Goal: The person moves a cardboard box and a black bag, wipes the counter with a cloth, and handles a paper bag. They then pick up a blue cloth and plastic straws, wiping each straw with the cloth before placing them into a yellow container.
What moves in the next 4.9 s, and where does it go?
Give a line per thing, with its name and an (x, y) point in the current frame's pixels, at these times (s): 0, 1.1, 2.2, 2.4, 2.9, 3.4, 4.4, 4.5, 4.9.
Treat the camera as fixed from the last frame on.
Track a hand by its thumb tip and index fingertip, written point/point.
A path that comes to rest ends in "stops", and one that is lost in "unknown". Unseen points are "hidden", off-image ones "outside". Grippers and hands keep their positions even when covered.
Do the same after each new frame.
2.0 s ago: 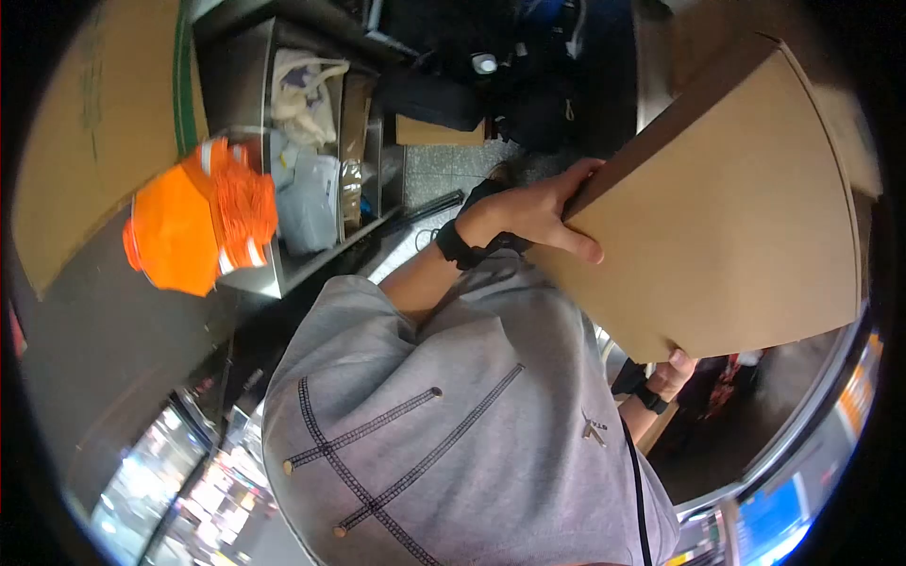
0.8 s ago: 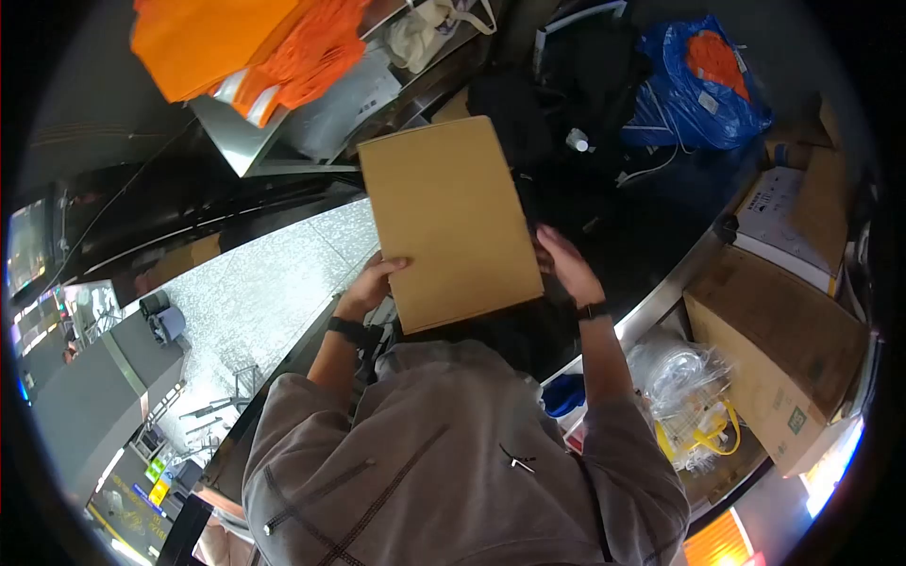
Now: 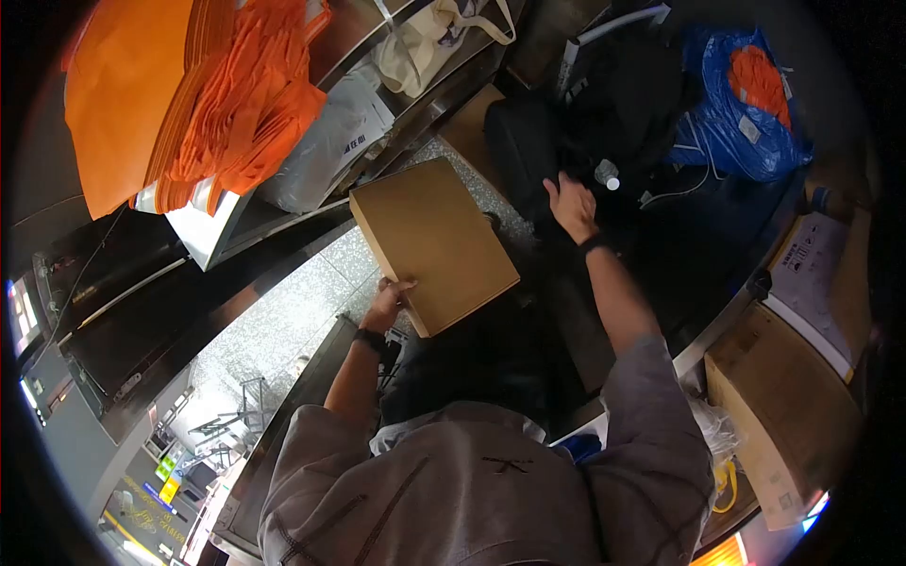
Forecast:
small plain cardboard box: (435, 243) (505, 149) (479, 153) (479, 153) (479, 153) (479, 153) hidden hidden hidden
black bag: (527, 153) (556, 331) (516, 193) (534, 138) (518, 141) (518, 141) (518, 141) (518, 141) hidden
blue cloth: (578, 447) (578, 447) (578, 447) (578, 447) (578, 447) (578, 447) (596, 459) (573, 475) (566, 488)
left hand: (411, 283)/(409, 274) (510, 172)/(511, 164) (393, 247)/(398, 247) (383, 237)/(387, 236) (539, 150)/(542, 148) (549, 189)/(532, 179) (617, 338)/(614, 333) (640, 361)/(639, 353) (622, 421)/(646, 416)
right hand: (549, 178)/(563, 179) (567, 409)/(572, 412) (591, 212)/(603, 212) (617, 144)/(617, 145) (574, 373)/(570, 376) (528, 507)/(522, 503) (574, 458)/(589, 458) (551, 471)/(564, 473) (559, 456)/(565, 460)

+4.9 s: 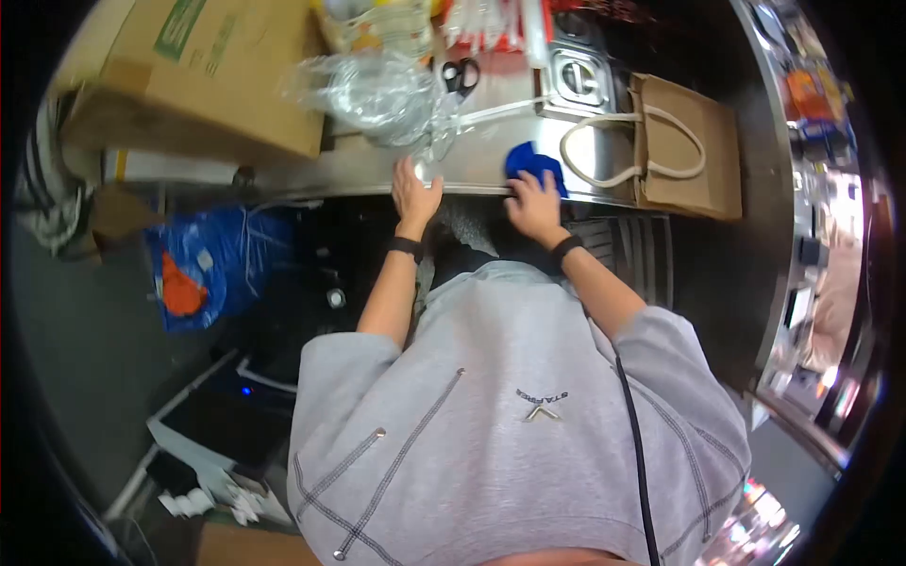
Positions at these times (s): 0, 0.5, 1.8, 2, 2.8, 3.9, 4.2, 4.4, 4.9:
blue cloth: (534, 167) (562, 179) (576, 182) stops
tan bag with white handles: (685, 147) (685, 147) (706, 141) (697, 148) (706, 155) (652, 283) (635, 261) (615, 258) (616, 261)
left hand: (434, 176)/(408, 156) (440, 185)/(402, 158) (662, 131)/(653, 140) (698, 140)/(696, 151) (697, 219)/(704, 214) (568, 196)/(576, 162) stops
right hand: (511, 201)/(512, 183) (601, 190)/(605, 179) (759, 223)/(757, 212) (752, 235)/(751, 226) (694, 226)/(727, 218) (672, 334)/(673, 330) (646, 286)/(644, 287) (626, 288)/(627, 288) (646, 300)/(651, 302)

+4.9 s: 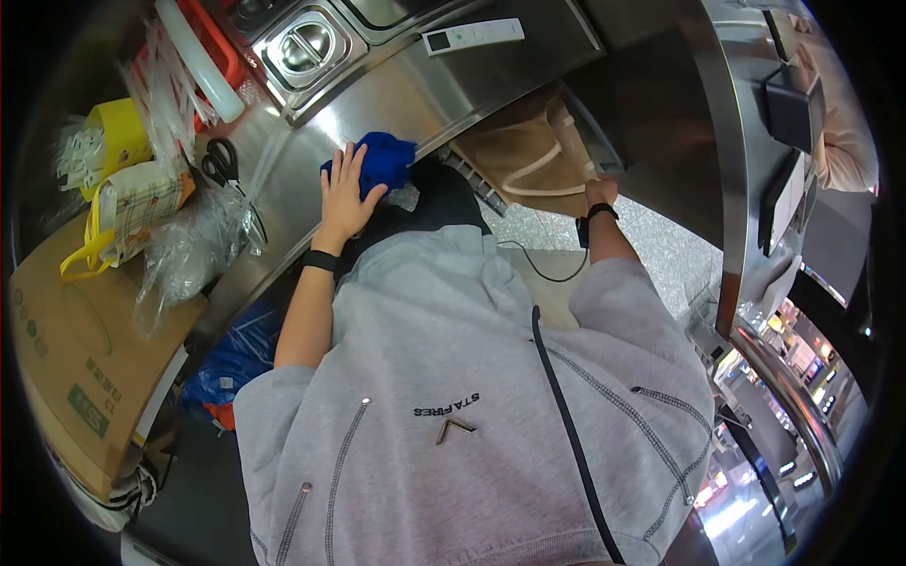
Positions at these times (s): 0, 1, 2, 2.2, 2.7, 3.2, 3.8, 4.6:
blue cloth: (377, 163) (340, 174) (330, 172) (330, 172) (330, 172) (285, 143) (221, 144) (252, 103)
white remote control: (473, 37) (465, 43) (367, 24) (371, 21) (383, 28) stops
clear wrapped plastic straw: (278, 147) (278, 147) (284, 141) (260, 129) (216, 86) (254, 99) (249, 91) (260, 99)
left hand: (384, 188)/(363, 147) (332, 202)/(316, 184) (253, 191)/(242, 185) (248, 189)/(243, 184) (206, 168)/(222, 155) (213, 193)/(233, 191) (205, 180)/(227, 184) (228, 175)/(253, 183)
right hand: (584, 179)/(594, 176) (488, 55)/(479, 27) (374, 49)/(380, 14) (375, 47)/(387, 9) (332, 105)/(339, 79) (280, 115)/(279, 115) (210, 123)/(211, 118) (247, 74)/(248, 75)

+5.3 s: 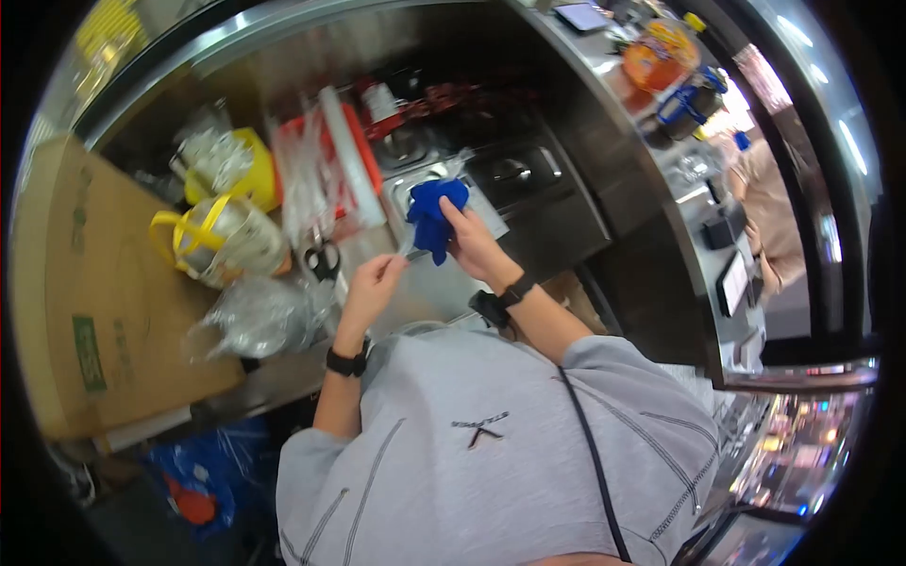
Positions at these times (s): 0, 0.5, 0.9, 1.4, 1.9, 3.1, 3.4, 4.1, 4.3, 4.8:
blue cloth: (435, 216) (453, 200) (429, 242) (397, 273) (445, 274) (401, 280) (412, 305) (434, 281) stops
clear wrapped plastic straw: (432, 209) (420, 236) (440, 212) (382, 280) (348, 277) (385, 281) (371, 289) (437, 286) (409, 258) (289, 144)
left hand: (401, 262)/(405, 265) (397, 282)/(394, 284) (404, 282)/(397, 265) (373, 246)/(374, 239) (301, 226)/(298, 226) (379, 255)/(375, 259) (347, 253)/(344, 256) (423, 316)/(418, 310) (410, 276)/(405, 269) (285, 130)/(264, 127)
right hand: (446, 198)/(428, 203) (461, 186)/(441, 188) (428, 239)/(421, 232) (403, 287)/(398, 266) (443, 277)/(440, 265) (400, 298)/(398, 275) (413, 315)/(412, 299) (440, 283)/(447, 274) (441, 280)/(449, 268) (448, 281)/(461, 266)

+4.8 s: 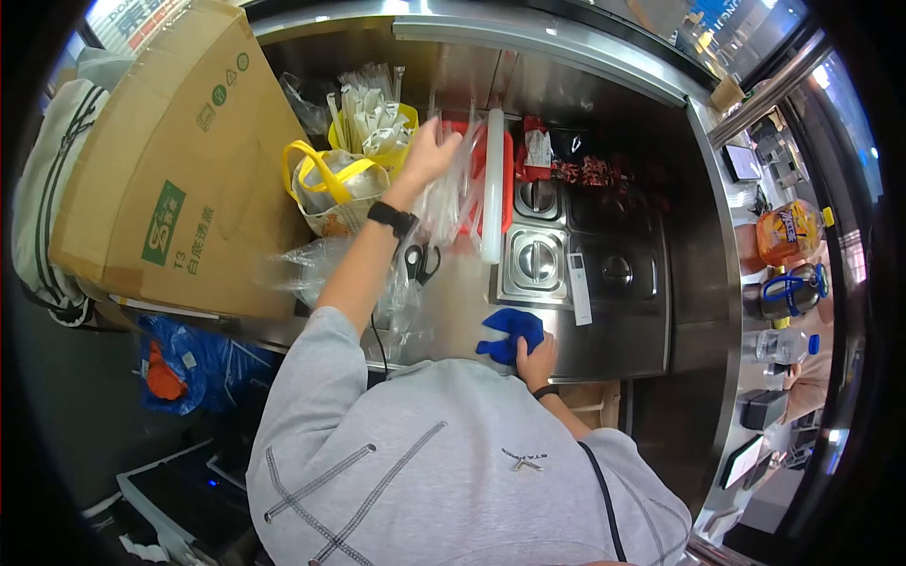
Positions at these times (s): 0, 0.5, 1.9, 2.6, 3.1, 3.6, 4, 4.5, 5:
blue cloth: (511, 335) (512, 337) (514, 325) (518, 311) (501, 347) (501, 348) (514, 323) (509, 347) (496, 344)
left hand: (457, 135)/(435, 120) (412, 85)/(403, 78) (529, 261)/(527, 234) (519, 257)/(519, 272) (500, 275)/(511, 282) (503, 287)/(502, 295) (510, 285)/(505, 292) (511, 302)/(512, 297) (506, 298)/(501, 293)
right hand: (521, 340)/(538, 333) (522, 343)/(540, 340) (521, 310)/(526, 287) (509, 301)/(510, 289) (496, 344)/(496, 332) (489, 353)/(492, 339) (500, 331)/(502, 319) (503, 347)/(500, 341) (488, 342)/(491, 337)

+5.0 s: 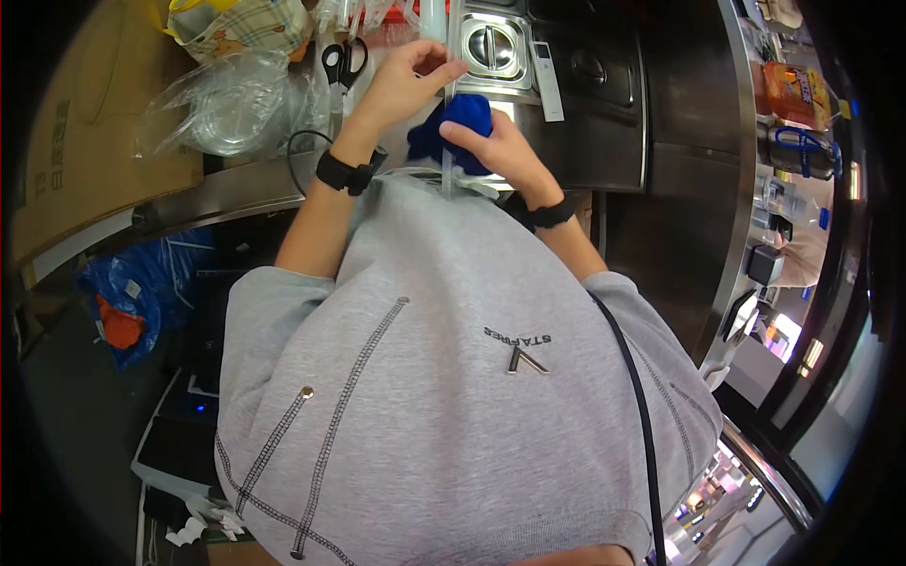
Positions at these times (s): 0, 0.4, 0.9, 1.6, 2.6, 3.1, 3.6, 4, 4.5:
blue cloth: (456, 133) (444, 154) (460, 118) (552, 75) (584, 93) (495, 138) stops
clear wrapped plastic straw: (450, 106) (432, 95) (439, 92) (525, 72) (530, 73) outside outside outside (422, 22)
left hand: (464, 69)/(455, 66) (436, 33)/(433, 35) (442, 61)/(445, 63) (461, 98)/(457, 101) (454, 110)/(448, 112) outside outside outside (476, 15)/(469, 16)
right hand: (444, 130)/(447, 126) (434, 167)/(432, 150) (449, 107)/(449, 106) (580, 52)/(568, 50) (623, 75)/(607, 67) (491, 145)/(504, 132) (497, 135)/(502, 136) (499, 130)/(508, 134) (500, 129)/(513, 133)

